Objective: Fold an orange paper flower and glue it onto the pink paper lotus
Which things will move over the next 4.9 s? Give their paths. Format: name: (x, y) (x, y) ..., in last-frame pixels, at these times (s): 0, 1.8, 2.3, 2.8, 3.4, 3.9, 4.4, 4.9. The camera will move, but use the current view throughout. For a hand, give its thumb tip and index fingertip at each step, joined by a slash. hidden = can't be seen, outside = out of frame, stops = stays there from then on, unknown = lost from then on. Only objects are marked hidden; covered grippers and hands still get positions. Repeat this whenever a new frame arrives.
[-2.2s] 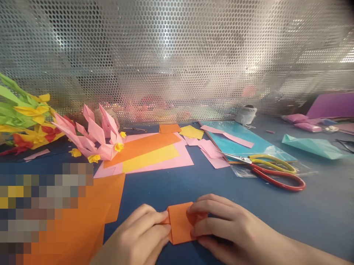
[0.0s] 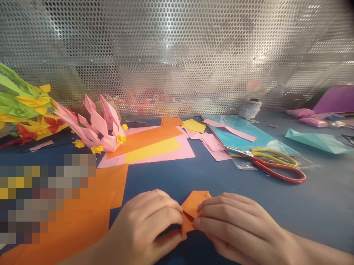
small folded orange paper: (192, 211) (194, 235) (194, 241) (197, 239) (202, 245) (203, 245) (203, 247) (196, 243)
left hand: (184, 221)/(187, 228) outside unknown
right hand: (210, 230)/(196, 228) outside outside/(195, 262) outside (210, 250)/(213, 260) (216, 222)/(218, 235) (215, 230)/(214, 226) (214, 263)/(211, 245)

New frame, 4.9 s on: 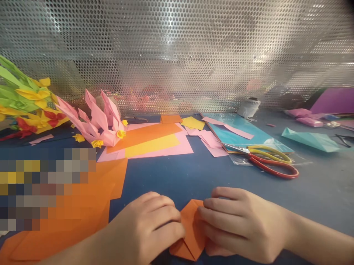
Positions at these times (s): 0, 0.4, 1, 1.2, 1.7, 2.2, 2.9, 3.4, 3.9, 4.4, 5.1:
small folded orange paper: (191, 230) (186, 215) (185, 207) (185, 206) (186, 205) (185, 206) (184, 205) (185, 205) (182, 203) (185, 203) (187, 204)
left hand: (187, 258)/(182, 246) (171, 223)/(176, 242) (171, 212)/(173, 228) (169, 210)/(170, 228) (170, 204)/(165, 222) (166, 205)/(164, 219) (165, 201)/(161, 219) (165, 201)/(171, 199) (175, 216)/(181, 231) (163, 211)/(180, 225) (151, 210)/(159, 232)
right hand: (207, 247)/(205, 232) (200, 240)/(195, 231) (200, 221)/(196, 226) (199, 223)/(203, 229) (196, 208)/(206, 221) (197, 208)/(209, 219) (196, 206)/(209, 217) (198, 208)/(207, 212) (195, 206)/(188, 217) (223, 218)/(190, 227) (231, 211)/(206, 226)

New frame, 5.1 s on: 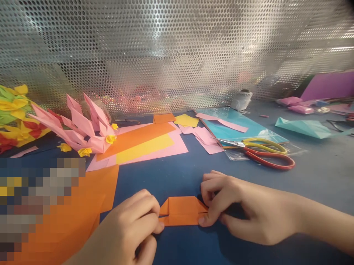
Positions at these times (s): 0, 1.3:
left hand: (144, 223)/(153, 247) (169, 220)/(181, 213)
right hand: (230, 214)/(204, 234) (192, 218)/(187, 209)

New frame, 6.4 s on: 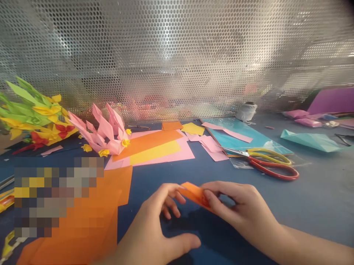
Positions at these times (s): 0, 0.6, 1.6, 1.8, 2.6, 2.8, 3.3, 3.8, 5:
small folded orange paper: (196, 196) (202, 204) (212, 216) (204, 207) (205, 219) (205, 224) (204, 233) (205, 235) (202, 213)
left hand: (189, 237)/(184, 195) (202, 197)/(199, 196) (211, 210)/(202, 219) (203, 195)/(200, 206) (204, 224)/(198, 205) (202, 241)/(199, 220) (192, 240)/(194, 234) (190, 231)/(195, 242) (223, 223)/(213, 204)
right hand: (206, 195)/(199, 203) (203, 194)/(205, 198) (207, 224)/(212, 210) (205, 207)/(205, 182) (212, 204)/(212, 215) (212, 209)/(209, 219) (210, 228)/(205, 227) (210, 221)/(208, 230) (222, 216)/(206, 216)

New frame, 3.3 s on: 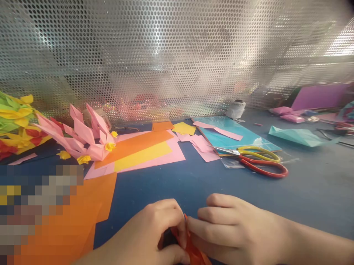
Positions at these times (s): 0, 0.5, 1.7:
small folded orange paper: (192, 249) (193, 251) (189, 227)
left hand: (179, 257)/(180, 253) (177, 245)/(183, 259) (211, 240)/(202, 214)
right hand: (198, 244)/(193, 241) (198, 235)/(197, 245) (210, 233)/(194, 230)

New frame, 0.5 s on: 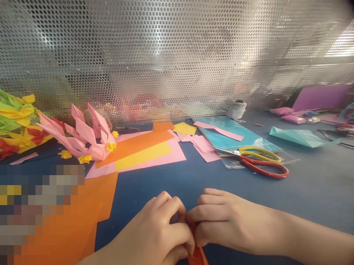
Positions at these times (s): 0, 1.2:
small folded orange paper: (195, 250) (190, 227)
left hand: (179, 245)/(184, 259) (212, 239)/(203, 213)
right hand: (200, 234)/(198, 244) (212, 232)/(195, 229)

